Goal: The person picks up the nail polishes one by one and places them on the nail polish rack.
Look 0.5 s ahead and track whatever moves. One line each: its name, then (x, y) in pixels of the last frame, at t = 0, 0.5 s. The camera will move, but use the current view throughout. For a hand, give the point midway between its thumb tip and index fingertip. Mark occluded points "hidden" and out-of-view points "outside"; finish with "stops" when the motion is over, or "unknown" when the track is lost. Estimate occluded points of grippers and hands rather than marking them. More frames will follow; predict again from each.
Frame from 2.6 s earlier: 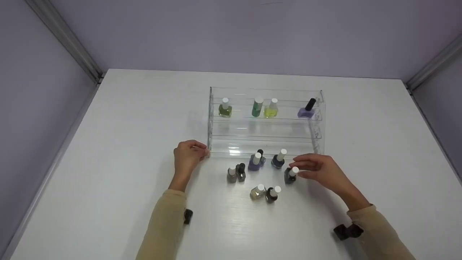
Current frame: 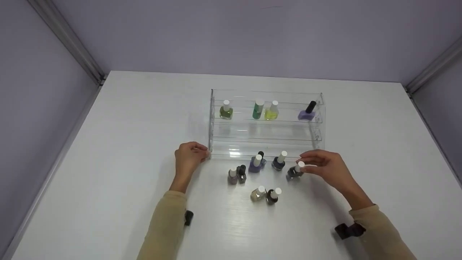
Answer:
dark green-black nail polish bottle with white cap: (295, 170) (304, 157)
right hand: (300, 162) (308, 149)

